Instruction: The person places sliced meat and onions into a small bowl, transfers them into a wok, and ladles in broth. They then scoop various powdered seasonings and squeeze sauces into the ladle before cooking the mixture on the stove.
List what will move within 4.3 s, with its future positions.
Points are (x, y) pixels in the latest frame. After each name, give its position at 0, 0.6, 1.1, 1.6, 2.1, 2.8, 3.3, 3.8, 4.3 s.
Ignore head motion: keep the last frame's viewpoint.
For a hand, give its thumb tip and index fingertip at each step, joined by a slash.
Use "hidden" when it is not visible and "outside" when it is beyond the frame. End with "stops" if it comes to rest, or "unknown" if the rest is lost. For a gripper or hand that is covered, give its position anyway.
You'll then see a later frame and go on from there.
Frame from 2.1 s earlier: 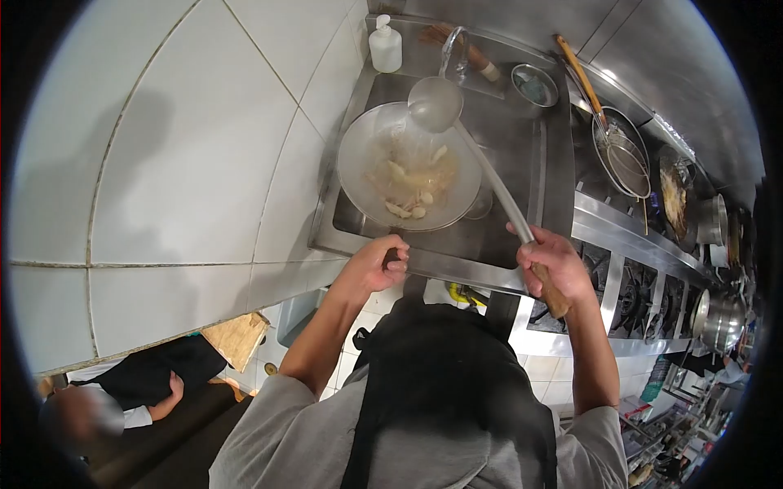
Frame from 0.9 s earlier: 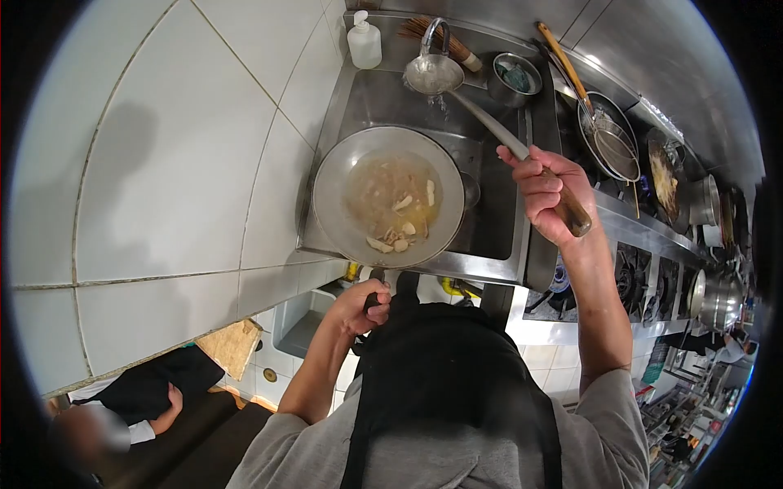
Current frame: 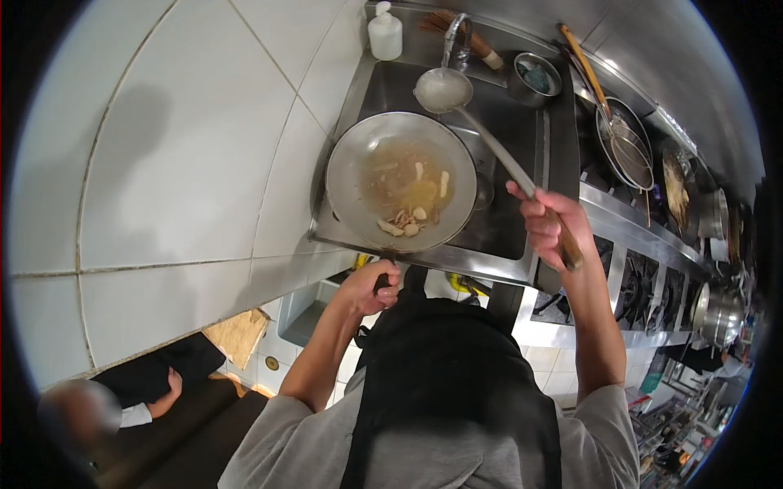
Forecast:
silver wok with black handle: (401, 182) (402, 179) (404, 178) (399, 181) (433, 206) (626, 345) (599, 330) (600, 312) (606, 308)
long steel ladle with wooden grip: (498, 149) (482, 189) (523, 170) (538, 121) (547, 195) (608, 428) (598, 439) (617, 373) (634, 379)
left hand: (395, 270)/(390, 274) (397, 262)/(389, 270) (396, 266)/(393, 270) (382, 274)/(383, 274) (396, 295)/(391, 299) (580, 406)/(578, 408) (567, 379)/(563, 379) (572, 368)/(569, 368) (574, 362)/(571, 365)
right hand: (541, 191)/(516, 188) (530, 265)/(512, 250) (542, 246)/(540, 226) (560, 189)/(563, 158) (540, 283)/(553, 253) (552, 466)/(575, 452) (577, 475)/(589, 456) (607, 415)/(615, 397) (629, 413)/(634, 395)

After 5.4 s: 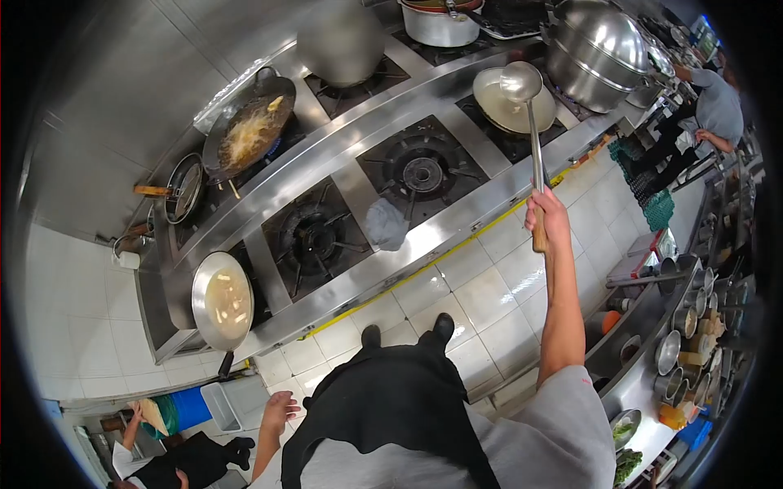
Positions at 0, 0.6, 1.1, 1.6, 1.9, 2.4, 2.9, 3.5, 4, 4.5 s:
left hand: (289, 394)/(291, 395) (304, 400)/(307, 404) (289, 351)/(276, 354) (295, 353)/(295, 349) (318, 330)/(320, 336) (333, 358)/(331, 358) (322, 379)/(322, 380) (285, 353)/(274, 351) (318, 368)/(323, 366) (313, 362)/(316, 361)
right hand: (536, 192)/(531, 184) (527, 185)/(537, 172) (541, 183)/(558, 160) (503, 314)/(535, 278) (567, 372)/(607, 343) (649, 438)/(664, 434) (633, 448)/(649, 444) (651, 456)/(669, 450) (649, 414)/(678, 399) (562, 202)/(562, 206)

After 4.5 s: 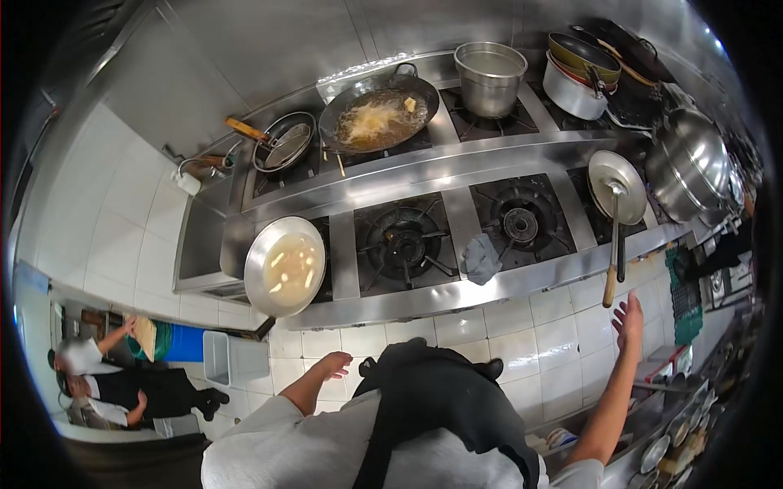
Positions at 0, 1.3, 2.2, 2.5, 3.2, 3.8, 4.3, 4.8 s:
long steel ladle with wooden grip: (614, 238) (618, 390) (554, 433) (535, 443) (553, 420) (567, 399) (605, 381) (687, 394)
left hand: (351, 358)/(352, 358) (453, 316)/(448, 313) (461, 317)/(463, 318) (487, 303)/(483, 306) (673, 341)/(667, 340) (714, 404)/(709, 406) unknown
right hand: (632, 292)/(628, 295) (579, 418)/(575, 427) (508, 459)/(502, 465) (522, 442)/(515, 446) (524, 448)/(513, 449) (567, 383)/(566, 379) (604, 357)/(599, 356) (697, 377)/(686, 380)

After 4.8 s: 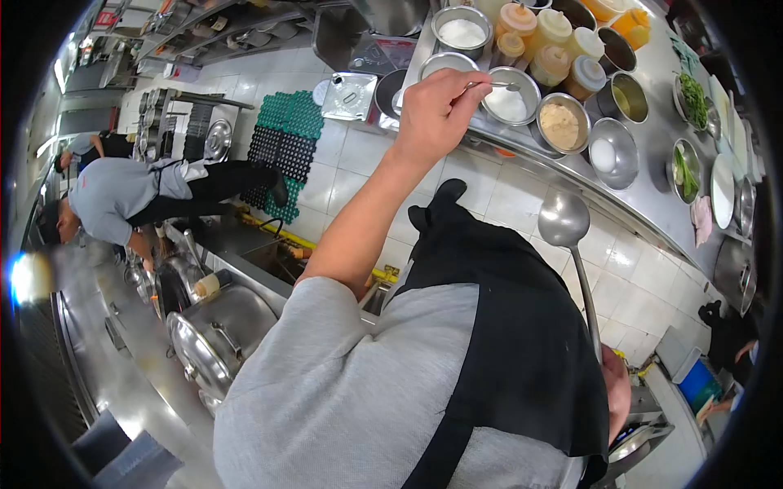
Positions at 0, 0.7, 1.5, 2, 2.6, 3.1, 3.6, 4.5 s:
long steel ladle with wooden grip: (585, 293) (596, 247) (623, 254) (619, 263) (619, 265) (633, 232) (636, 302) (629, 297)
small metal seasoning spoon: (492, 84) (499, 79) (497, 85) (489, 88) (476, 81) (514, 86) (551, 117) (526, 106)
left hand: (482, 90)/(484, 81) (474, 66)/(476, 58) (486, 66)/(489, 60) (480, 63)/(479, 65) (438, 52)/(446, 56) (510, 77)/(512, 70) (557, 121)/(560, 115) (522, 78)/(522, 82)
right hand: (591, 361)/(586, 342) (596, 397)/(599, 362) (608, 395)/(609, 357) (601, 389)/(605, 348) (604, 368)/(604, 334) (616, 357)/(619, 314) (606, 383)/(613, 349) (603, 378)/(608, 346)

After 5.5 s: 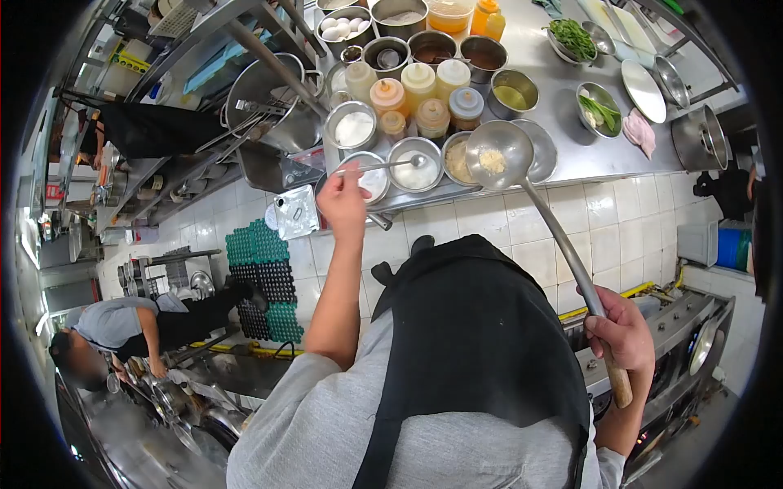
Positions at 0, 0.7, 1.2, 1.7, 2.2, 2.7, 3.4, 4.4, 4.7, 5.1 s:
long steel ladle with wooden grip: (564, 242) (595, 264) (584, 273) (569, 256) (593, 285) (650, 323) (698, 327) (697, 363) (702, 356) (704, 357)
small metal seasoning spoon: (385, 165) (449, 163) (439, 151) (406, 162) stops
squeeze bottle of dark sauce with gray cap: (465, 109) (465, 109) (465, 109) (465, 109) (471, 107) (594, 82) (653, 226) (706, 246) (716, 263) (721, 303)
left hand: (354, 165)/(359, 163) (441, 162)/(440, 159) (394, 149)/(400, 149) (410, 141)/(377, 106) (482, 133)/(481, 95) (638, 140)/(626, 63) (659, 247)/(667, 221) (710, 267)/(712, 251) (719, 284)/(720, 268) (721, 314)/(725, 305)
right hand: (590, 324)/(579, 294) (603, 338)/(598, 307) (595, 341)/(588, 312) (589, 335)/(577, 307) (592, 360)/(587, 334) (634, 379)/(631, 369) (689, 352)/(688, 342) (693, 360)/(692, 368) (702, 355)/(700, 353) (698, 356)/(697, 361)

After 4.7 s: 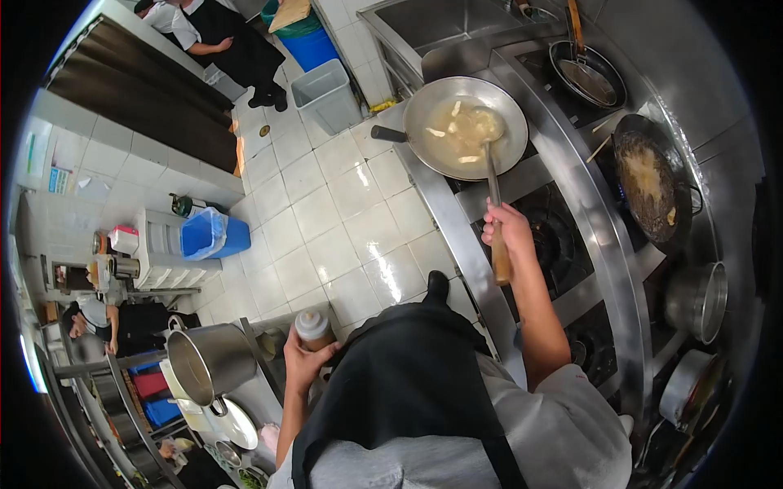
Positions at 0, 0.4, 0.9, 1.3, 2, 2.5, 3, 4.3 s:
long steel ladle with wooden grip: (493, 189) (494, 180) (497, 195) (500, 191) (492, 187) (499, 184) (506, 169) hidden
squeeze bottle of dark sauce with gray cap: (314, 333) (371, 204) (425, 133) (420, 137) (422, 143) (421, 155) (380, 225) outside
left hand: (339, 345)/(314, 320) (388, 218)/(367, 186) (416, 148)/(415, 130) (423, 152)/(413, 131) (430, 161)/(412, 138) (435, 169)/(413, 146) (396, 253)/(375, 213) outside
right hand: (490, 205)/(487, 203) (496, 232)/(506, 210) (492, 225)/(488, 222) (493, 223)/(490, 212) (491, 213)/(486, 207) (501, 232)/(513, 210) (525, 210)/(530, 184) (309, 430)/(294, 418)

